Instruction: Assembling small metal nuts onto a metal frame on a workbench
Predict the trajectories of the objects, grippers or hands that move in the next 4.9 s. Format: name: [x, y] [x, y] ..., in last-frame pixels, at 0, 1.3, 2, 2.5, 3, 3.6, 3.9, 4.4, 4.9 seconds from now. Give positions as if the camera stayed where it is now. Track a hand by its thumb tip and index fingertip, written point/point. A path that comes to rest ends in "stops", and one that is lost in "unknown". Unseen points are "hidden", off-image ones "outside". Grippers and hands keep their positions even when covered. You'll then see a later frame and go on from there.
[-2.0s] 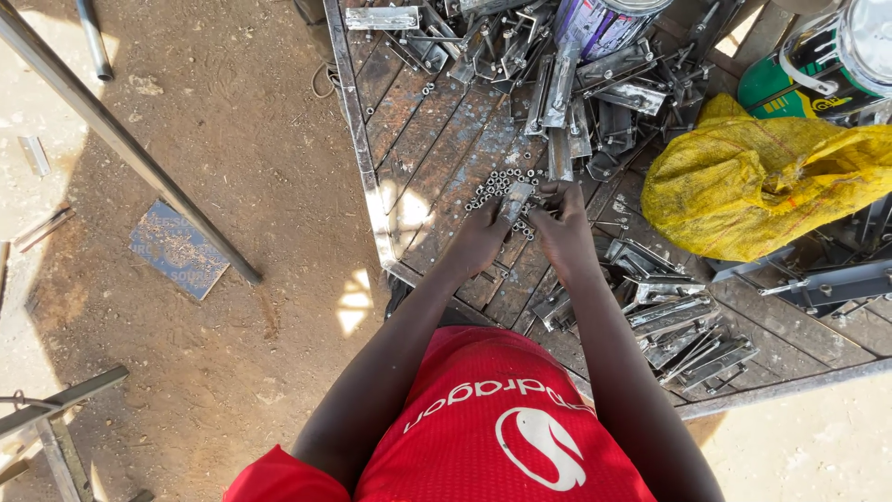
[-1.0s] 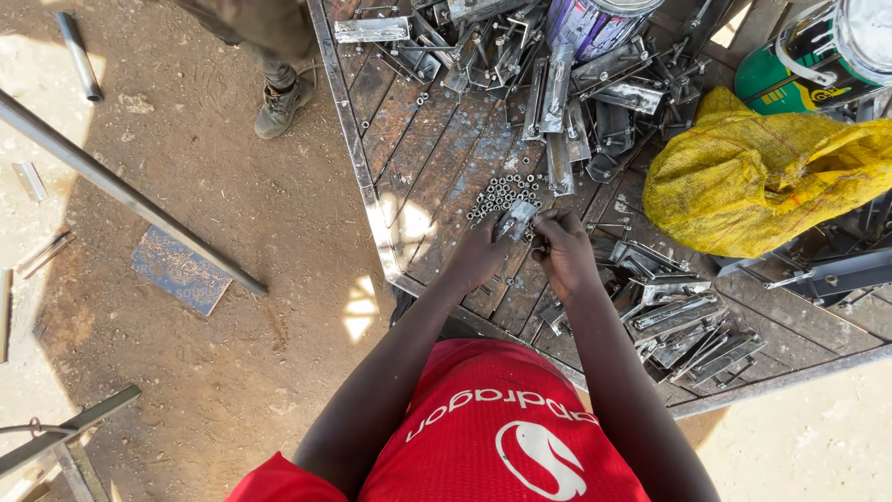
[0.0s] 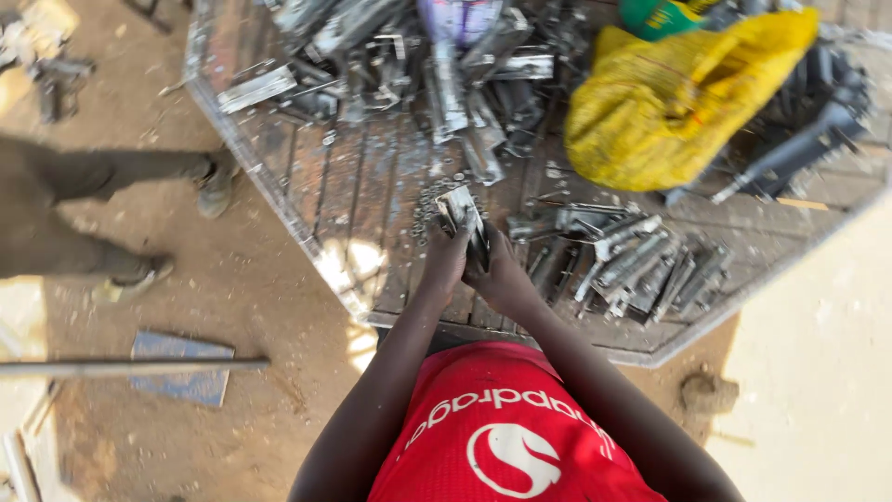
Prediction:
steel bracket with bolts: [463, 218] [705, 274] stops
steel bracket with bolts: [449, 89] [449, 89] [480, 110] [414, 222] [408, 231] [404, 234] [418, 230] [410, 238] [413, 235]
left hand: [473, 211]/[442, 208] [467, 233]/[469, 232] [431, 173]/[441, 180] [410, 203]/[428, 212] [401, 212]/[420, 221] [396, 220]/[417, 225] [407, 215]/[423, 218] [397, 220]/[421, 221] [403, 211]/[426, 218]
right hand: [460, 264]/[486, 222] [506, 132]/[505, 123] [489, 130]/[484, 122] [476, 214]/[471, 215] [471, 258]/[444, 231] [477, 250]/[454, 248] [454, 252]/[447, 242] stops

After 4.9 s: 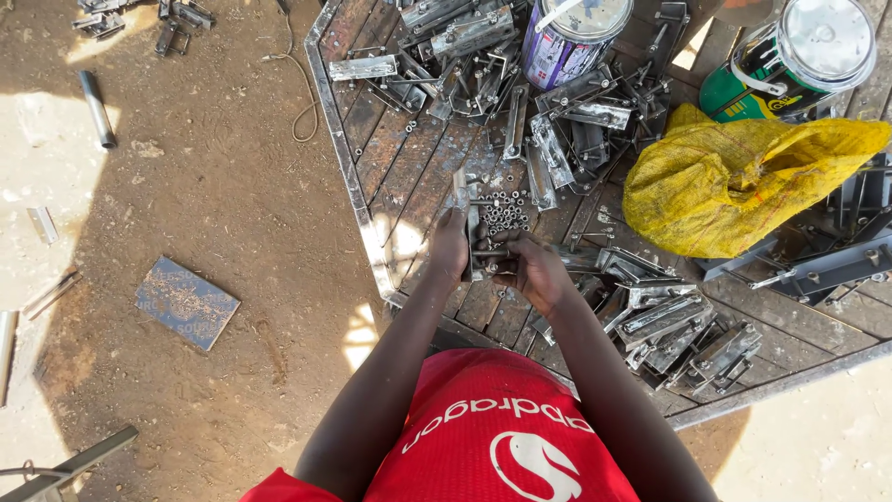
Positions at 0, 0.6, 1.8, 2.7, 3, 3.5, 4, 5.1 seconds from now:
steel bracket with bolts: [467, 224] [467, 223] [465, 227] [455, 225] [448, 227] stops
small metal nut: [505, 251] [508, 250] [509, 253] [490, 258] [502, 253] [489, 244] [492, 256] [482, 255]
left hand: [466, 199]/[483, 213] [461, 199]/[481, 212] [460, 203]/[477, 215] [446, 207]/[465, 220] [438, 209]/[461, 220] [438, 209]/[460, 218] [441, 212]/[459, 220] [446, 215]/[453, 230]
right hand: [509, 246]/[497, 238] [510, 244]/[493, 239] [517, 239]/[513, 248] [485, 262]/[497, 247] [501, 260]/[505, 247] [493, 252]/[498, 253] [498, 260]/[497, 259] [488, 256]/[484, 252]

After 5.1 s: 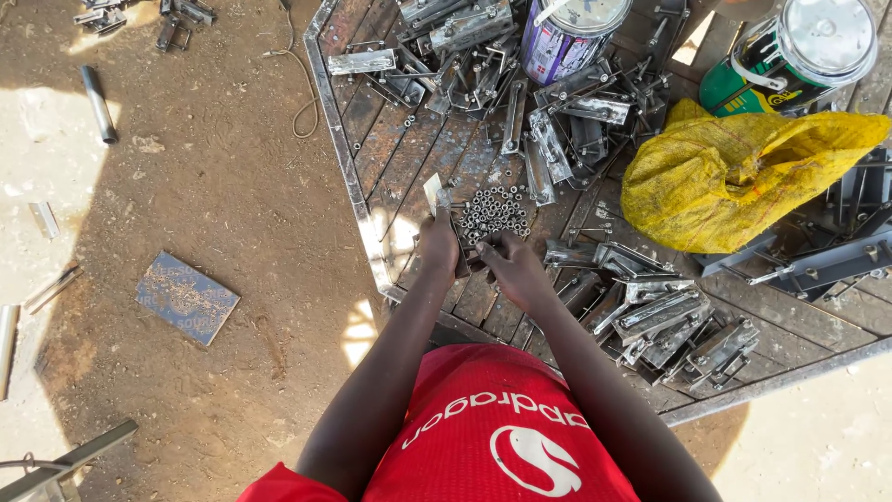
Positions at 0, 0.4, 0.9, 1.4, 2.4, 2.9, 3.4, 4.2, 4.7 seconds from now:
steel bracket with bolts: [446, 223] [448, 224] [446, 226] [450, 225] [473, 232] stops
left hand: [443, 209]/[451, 224] [442, 209]/[450, 225] [439, 211]/[447, 226] [446, 209]/[457, 224] [479, 209]/[490, 225] [486, 213]/[494, 230] [482, 211]/[493, 227] stops
right hand: [483, 248]/[481, 245] [484, 252]/[477, 244] [481, 267]/[466, 244] [484, 248]/[477, 251] [513, 238]/[508, 211] [523, 208]/[517, 207] [527, 235]/[510, 223] [536, 233]/[525, 216] [534, 237]/[518, 229]

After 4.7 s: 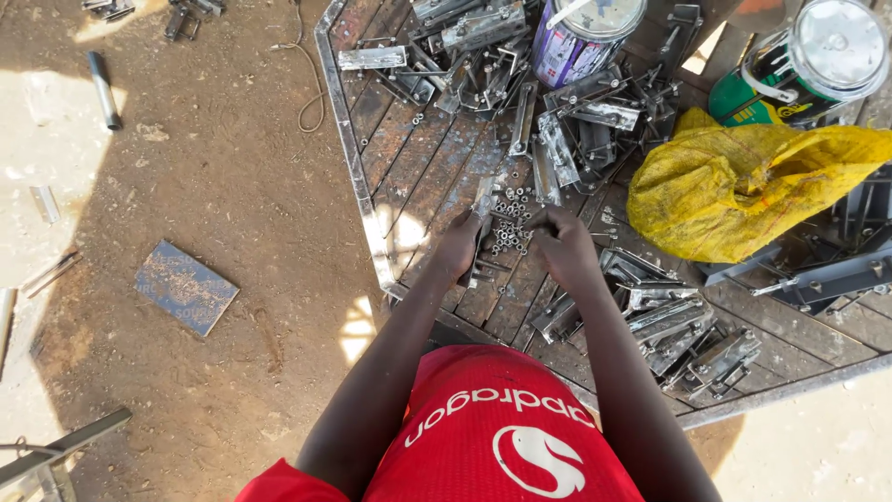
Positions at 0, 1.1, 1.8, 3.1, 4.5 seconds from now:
steel bracket with bolts: [478, 230] [491, 228] [500, 221] [505, 224] [483, 220]
small metal nut: [530, 226] [532, 225] [528, 206] hidden hidden
left hand: [485, 207]/[496, 223] [493, 205]/[504, 226] [502, 225]/[493, 229] [503, 234]/[497, 239] [489, 214]/[474, 232]
right hand: [541, 240]/[526, 231] [534, 222]/[516, 224] [537, 230]/[521, 209] [538, 207]/[530, 216] [514, 208]/[503, 223]

